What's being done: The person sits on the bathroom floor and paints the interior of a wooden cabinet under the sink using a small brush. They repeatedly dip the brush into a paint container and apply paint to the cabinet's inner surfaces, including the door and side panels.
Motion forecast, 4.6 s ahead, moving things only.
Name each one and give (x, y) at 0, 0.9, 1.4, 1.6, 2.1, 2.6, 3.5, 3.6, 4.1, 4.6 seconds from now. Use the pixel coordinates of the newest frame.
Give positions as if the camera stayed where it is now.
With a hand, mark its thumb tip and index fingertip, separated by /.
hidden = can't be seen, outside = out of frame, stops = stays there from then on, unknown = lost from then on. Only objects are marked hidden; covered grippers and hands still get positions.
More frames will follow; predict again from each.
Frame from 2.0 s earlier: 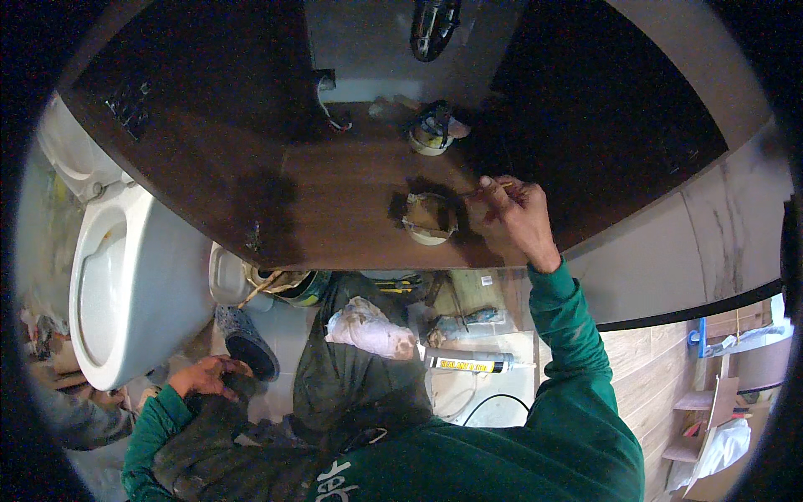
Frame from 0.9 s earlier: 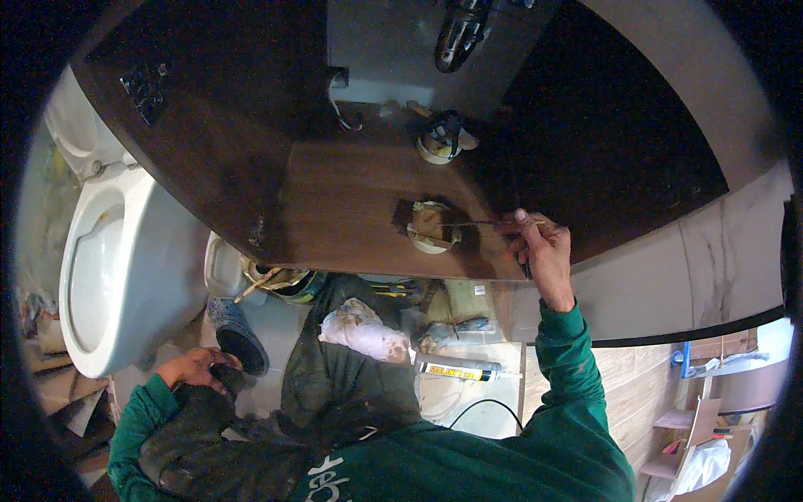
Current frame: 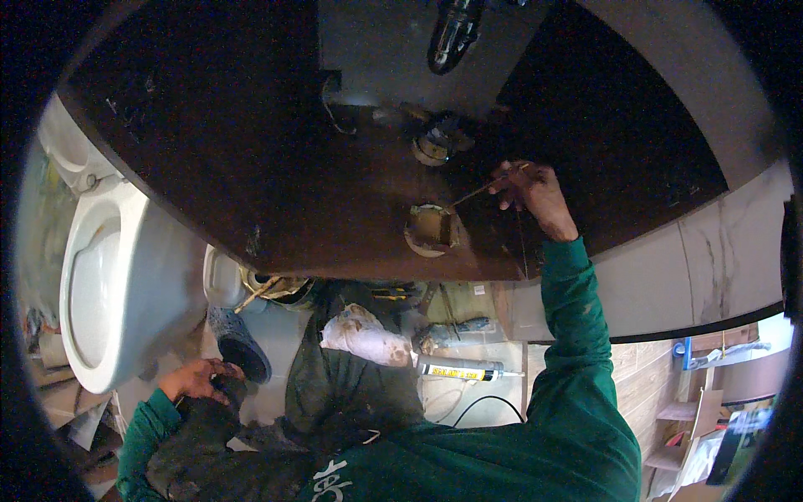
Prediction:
small thin paintbrush: (486, 187) (488, 192) (491, 199) (527, 206) (509, 303) (513, 297) (514, 278) (514, 278) (516, 281) (552, 284)
right hand: (506, 163)/(497, 178) (518, 180)/(507, 182) (516, 188)/(503, 188) (548, 218)/(533, 211) (498, 336)/(505, 319) (498, 322)/(508, 308) (503, 297)/(509, 283) (503, 297)/(510, 282) (507, 309)/(512, 291) (555, 281)/(554, 274)

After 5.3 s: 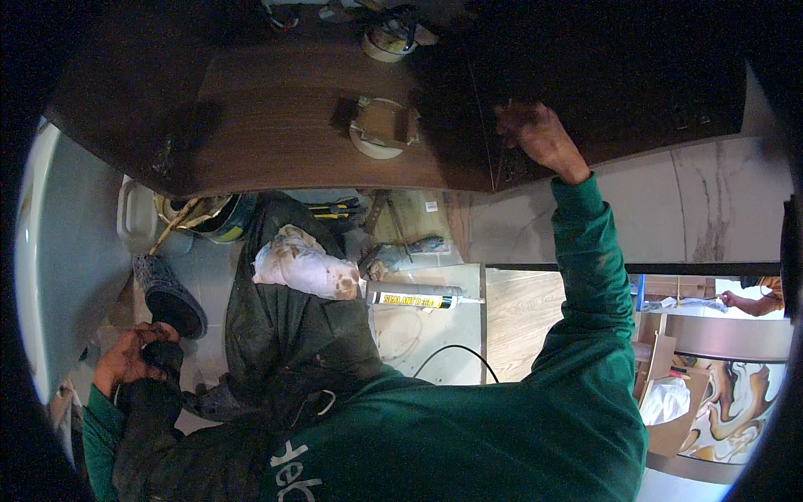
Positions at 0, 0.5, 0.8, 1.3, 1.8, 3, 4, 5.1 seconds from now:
small thin paintbrush: (504, 138) (502, 141) (502, 144) (500, 145) (503, 143) (501, 144) (510, 117) (478, 163)
right hand: (502, 119)/(496, 112) (496, 122)/(493, 117) (497, 131)/(492, 120) (499, 133)/(490, 119) (506, 130)/(499, 119) (507, 134)/(495, 116) (511, 115)/(499, 99) (466, 183)/(473, 168)

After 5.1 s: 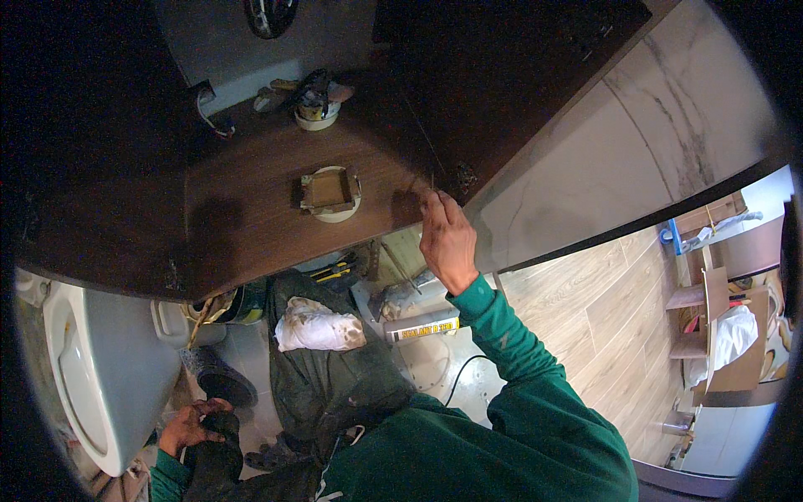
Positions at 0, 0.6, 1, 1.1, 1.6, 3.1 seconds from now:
small thin paintbrush: (433, 187) (435, 187) (443, 195) (440, 194) (443, 195) (219, 393)
left hand: (226, 445)/(228, 414) (225, 446)/(228, 413) (227, 446)/(229, 413) (227, 445)/(229, 413) (227, 445)/(230, 412) (242, 395)/(271, 391)
right hand: (429, 210)/(430, 194) (430, 206)/(428, 188) (437, 217)/(435, 197) (436, 215)/(433, 196) (439, 218)/(438, 199) (293, 441)/(263, 431)

